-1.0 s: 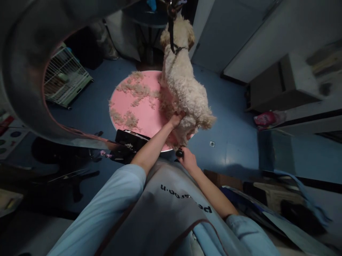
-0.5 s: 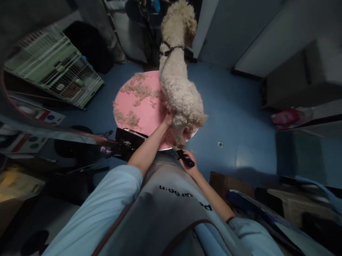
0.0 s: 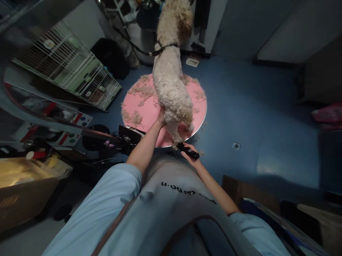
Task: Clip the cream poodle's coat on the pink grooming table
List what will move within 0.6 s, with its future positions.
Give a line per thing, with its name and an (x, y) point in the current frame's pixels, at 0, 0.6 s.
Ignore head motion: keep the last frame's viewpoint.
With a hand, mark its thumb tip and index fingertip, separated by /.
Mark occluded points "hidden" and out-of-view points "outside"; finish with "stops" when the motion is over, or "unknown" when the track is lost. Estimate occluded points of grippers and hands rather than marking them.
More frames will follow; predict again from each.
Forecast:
black and silver electric hair clipper: (188, 151) (196, 151)

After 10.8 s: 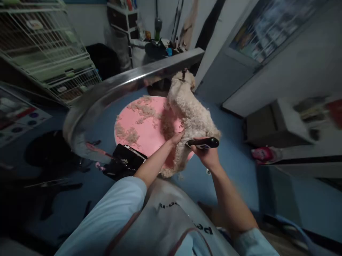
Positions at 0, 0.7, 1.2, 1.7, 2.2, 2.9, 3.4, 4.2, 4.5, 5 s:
black and silver electric hair clipper: (203, 143) (185, 105) (189, 119) (179, 125) (177, 131) (181, 126) (182, 132) (186, 137) (174, 154) (172, 152)
cream poodle: (190, 115) (185, 117) (187, 121) (190, 122) (185, 119) (183, 119) (183, 118) (183, 121) (186, 121) (183, 119)
left hand: (187, 131)/(191, 136) (194, 160)/(196, 159) (202, 170)/(205, 167) (203, 171)/(204, 168) (199, 175)/(200, 172) (200, 172)/(201, 170) (198, 173)/(200, 169) stops
right hand: (194, 146)/(198, 140) (177, 113)/(183, 106) (182, 126)/(188, 122) (174, 132)/(179, 127) (169, 136)/(177, 133) (172, 133)/(179, 131) (174, 140)/(181, 137) (177, 147)/(182, 145) (171, 158)/(176, 154) (166, 154)/(173, 151)

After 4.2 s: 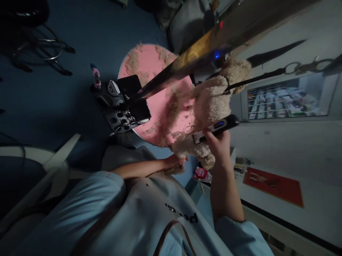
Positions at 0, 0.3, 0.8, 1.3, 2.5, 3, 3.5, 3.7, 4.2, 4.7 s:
black and silver electric hair clipper: (216, 128) (190, 134) (187, 130) (209, 115) (179, 126) (211, 130) (256, 136) (235, 121) (225, 136) (201, 158)
cream poodle: (211, 112) (214, 114) (213, 111) (211, 108) (212, 113) (213, 111) (208, 112) (204, 110) (207, 109) (218, 112)
left hand: (184, 163)/(187, 160) (184, 161)/(187, 159) (184, 161)/(188, 158) (186, 160)/(188, 157) (187, 161)/(188, 158) (185, 159)/(187, 158) (187, 122)/(185, 122) (194, 116)/(190, 119) (198, 115)/(194, 114) (199, 129)/(207, 128)
right hand: (199, 130)/(202, 131) (185, 135)/(189, 135) (182, 128)/(187, 130) (195, 116)/(199, 117) (176, 125)/(180, 124) unknown

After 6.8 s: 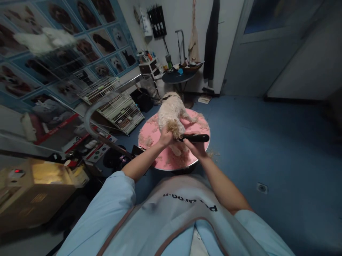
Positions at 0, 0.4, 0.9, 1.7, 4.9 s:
black and silver electric hair clipper: (194, 138) (190, 140) (181, 146) (176, 143) (229, 114)
cream poodle: (172, 117) (170, 117) (169, 118) (165, 116) (160, 131)
left hand: (176, 129)/(174, 128) (176, 129)/(174, 129) (175, 125)/(172, 128) (170, 123)/(167, 125) (195, 119)/(194, 119)
right hand: (186, 139)/(188, 135) (181, 143)/(184, 138) (176, 147)/(178, 142) (172, 144)/(174, 139) (226, 110)/(226, 113)

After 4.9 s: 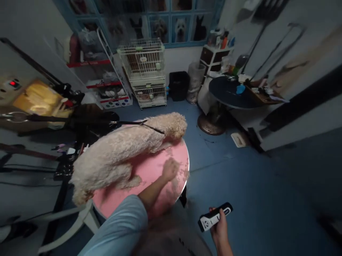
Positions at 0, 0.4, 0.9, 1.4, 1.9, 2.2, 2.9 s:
black and silver electric hair clipper: (215, 217) (216, 155) (208, 123) (179, 103) (155, 102) (143, 93) (146, 110)
cream poodle: (126, 148) (130, 147) (135, 145) (129, 138) (123, 137) (119, 140) (132, 134)
right hand: (218, 207)/(215, 209) (216, 152)/(214, 154) (209, 122)/(204, 123) (178, 108)/(175, 105) (152, 99)/(153, 106) (142, 89)/(143, 97) (147, 110)/(144, 115)

